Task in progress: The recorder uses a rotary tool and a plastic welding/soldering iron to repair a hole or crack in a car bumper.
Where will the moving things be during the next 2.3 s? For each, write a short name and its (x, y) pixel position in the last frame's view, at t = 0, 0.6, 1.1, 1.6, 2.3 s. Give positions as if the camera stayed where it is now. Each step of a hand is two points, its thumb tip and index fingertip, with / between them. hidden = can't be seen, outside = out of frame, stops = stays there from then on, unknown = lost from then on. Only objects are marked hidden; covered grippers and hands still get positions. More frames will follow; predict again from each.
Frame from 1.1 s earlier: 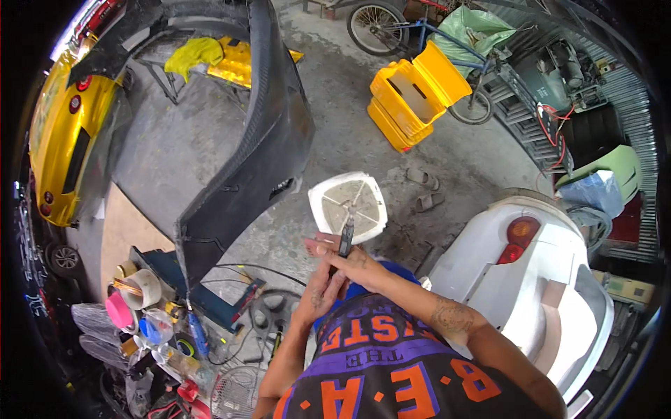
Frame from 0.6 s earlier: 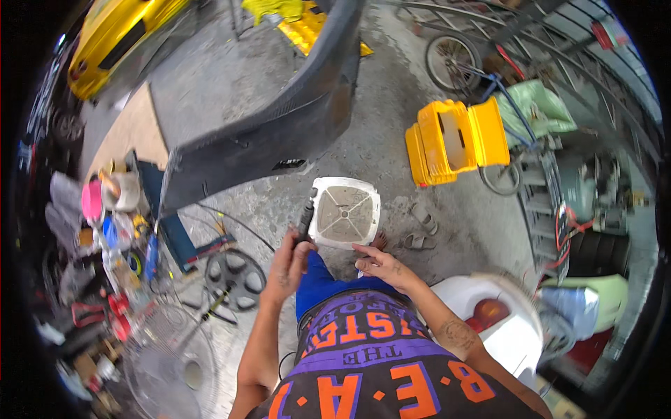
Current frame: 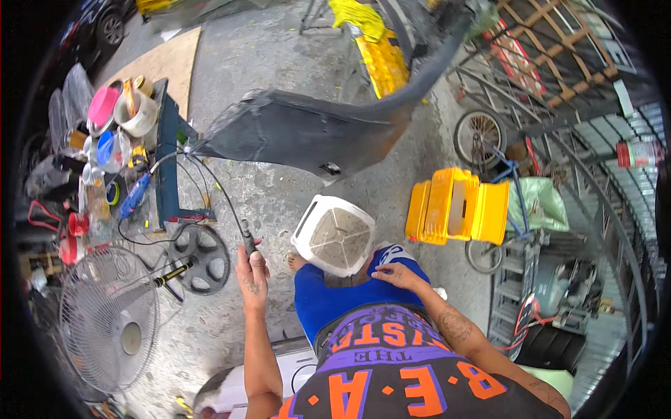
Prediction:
rotary tool handpiece with flexible shaft: (250, 243) (262, 241) (278, 223) (295, 217) (319, 210)
left hand: (254, 250)/(259, 246) (267, 239)/(263, 236) (284, 226)/(276, 219) (299, 224)/(293, 218) (327, 218)/(314, 211)
right hand: (374, 275)/(378, 269) (326, 235)/(311, 218) (356, 233)/(351, 222) (337, 224)/(330, 222) (343, 207)/(331, 205)

